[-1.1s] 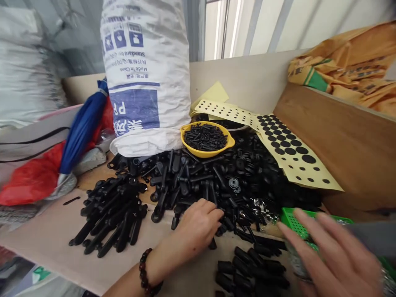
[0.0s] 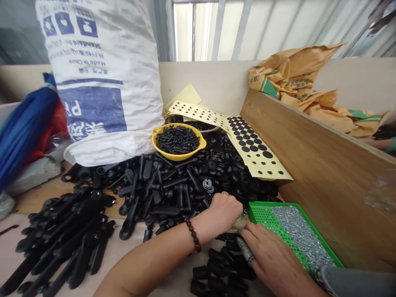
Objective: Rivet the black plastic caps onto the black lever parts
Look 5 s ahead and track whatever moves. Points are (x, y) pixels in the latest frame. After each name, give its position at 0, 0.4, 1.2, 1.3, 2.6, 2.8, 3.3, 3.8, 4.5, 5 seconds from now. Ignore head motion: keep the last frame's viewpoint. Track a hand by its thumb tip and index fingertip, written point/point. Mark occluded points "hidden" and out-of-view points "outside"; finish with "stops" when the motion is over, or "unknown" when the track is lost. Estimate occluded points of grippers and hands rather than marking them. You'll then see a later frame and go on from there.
round black plastic cap: hidden hidden hidden hidden (232, 222) (230, 225) (220, 230) (216, 240) (221, 239) (221, 243)
left hand: (230, 215)/(234, 215) (229, 205)/(231, 209) (226, 226)/(230, 230) (222, 229)/(226, 236) (223, 220)/(234, 219) (227, 224)/(230, 216) (226, 235)/(222, 219) (226, 248)/(217, 226) (224, 249)/(219, 226) (222, 254)/(221, 235)
right hand: (262, 254)/(241, 242) (261, 239)/(243, 227) (245, 230)/(233, 230) (245, 234)/(231, 232) (249, 243)/(234, 235) (255, 257)/(234, 243) (252, 261)/(233, 244) (250, 262)/(230, 248) (257, 265)/(239, 247) (250, 263)/(230, 250)

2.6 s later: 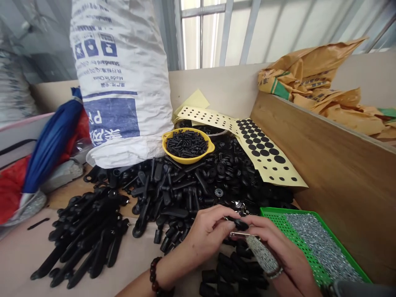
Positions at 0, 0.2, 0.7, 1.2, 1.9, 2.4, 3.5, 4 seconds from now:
round black plastic cap: (240, 224) (238, 227) (228, 231) (225, 241) (229, 240) (230, 245) (230, 263) (234, 278)
small metal pin: hidden hidden hidden hidden hidden hidden (224, 263) (230, 275)
left hand: (231, 222)/(243, 222) (235, 226)/(238, 219) (234, 237)/(230, 221) (234, 250)/(225, 228) (232, 249)/(228, 227) (230, 255)/(229, 237) (235, 263)/(234, 250) (238, 286)/(240, 261)
right hand: (258, 246)/(242, 237) (264, 260)/(242, 245) (261, 264)/(241, 245) (259, 265)/(238, 250) (266, 268)/(248, 249) (259, 266)/(239, 252) (256, 273)/(232, 262) (266, 293)/(240, 277)

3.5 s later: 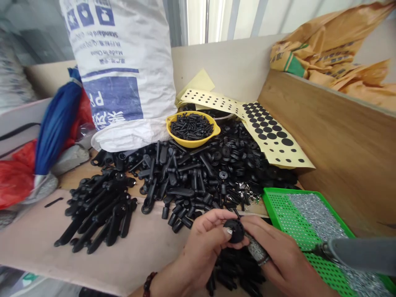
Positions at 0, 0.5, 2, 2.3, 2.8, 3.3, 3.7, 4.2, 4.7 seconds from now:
round black plastic cap: (234, 231) (238, 243) (235, 274) (207, 282) (188, 286) (192, 280) (194, 272) stops
small metal pin: (229, 231) (234, 241) (233, 273) (204, 281) (187, 289) hidden hidden hidden hidden
left hand: (240, 230)/(238, 220) (242, 248)/(243, 229) (232, 284)/(238, 271) (205, 289)/(211, 275) (190, 291)/(193, 275) (195, 282)/(197, 269) (198, 272)/(198, 262) (196, 271)/(198, 260) (197, 269)/(199, 259)
right hand: (258, 240)/(236, 231) (267, 255)/(243, 243) (253, 280)/(232, 273) (223, 279)/(211, 279) outside/(197, 283) (217, 290)/(200, 279) (219, 284)/(199, 271) (218, 291)/(200, 275) (218, 292)/(199, 272)

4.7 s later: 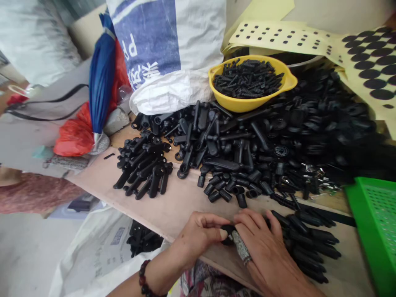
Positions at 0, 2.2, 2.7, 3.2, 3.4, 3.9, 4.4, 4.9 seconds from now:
round black plastic cap: (228, 234) (345, 225) (352, 226) (339, 231) (343, 235) (345, 231) (358, 228) (362, 232)
small metal pin: hidden hidden (332, 219) (321, 221) (326, 223) hidden hidden hidden
black plastic cylinder sleeve: hidden hidden (284, 204) (305, 220) (309, 222) (339, 227) (343, 221) (344, 223)
left hand: (234, 237)/(234, 227) (273, 209)/(281, 219) (282, 209)/(294, 209) (313, 220)/(309, 216) (322, 222)/(318, 222) (338, 231)/(369, 231) (345, 226)/(357, 234) (349, 220)/(354, 230)
right hand: (250, 258)/(231, 236) (370, 242)/(367, 256) (378, 244)/(366, 257) (356, 245)/(333, 249) (359, 248)/(325, 239) (343, 220)/(335, 244) (351, 223)/(347, 246) (354, 228)/(349, 246)

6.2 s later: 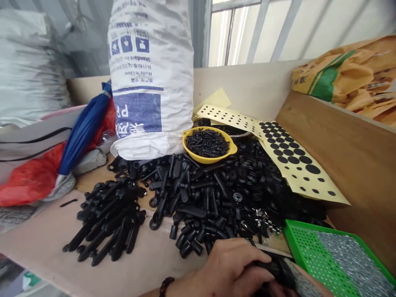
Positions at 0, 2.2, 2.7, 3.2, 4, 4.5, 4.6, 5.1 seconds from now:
round black plastic cap: hidden (283, 269) (295, 263) (307, 258) (285, 276) (286, 272) (286, 274) (284, 277)
black plastic cylinder sleeve: (270, 266) (266, 260) (276, 251) (286, 242) (272, 264) (278, 271) (278, 272) (277, 274)
black plastic lever: hidden (259, 247) (260, 264) outside (259, 267) (268, 277) stops
left hand: (276, 283)/(274, 269) (269, 262)/(277, 239) (275, 285)/(268, 251) outside outside/(283, 275) outside/(274, 254) outside/(274, 255) outside/(276, 259)

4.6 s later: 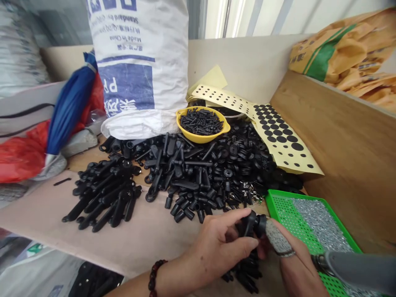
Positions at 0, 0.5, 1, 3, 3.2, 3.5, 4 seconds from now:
grey electric screwdriver: (365, 271) (365, 271) (365, 271) (365, 271) (387, 250) outside outside
black plastic lever: (247, 228) (247, 227) (246, 227) (263, 222) (269, 218) (269, 212) (267, 204)
left hand: (255, 244)/(253, 212) (249, 244)/(254, 215) (247, 241)/(254, 217) (280, 218)/(277, 218) (284, 215)/(281, 215) (285, 209)/(281, 212) (282, 202)/(278, 206)

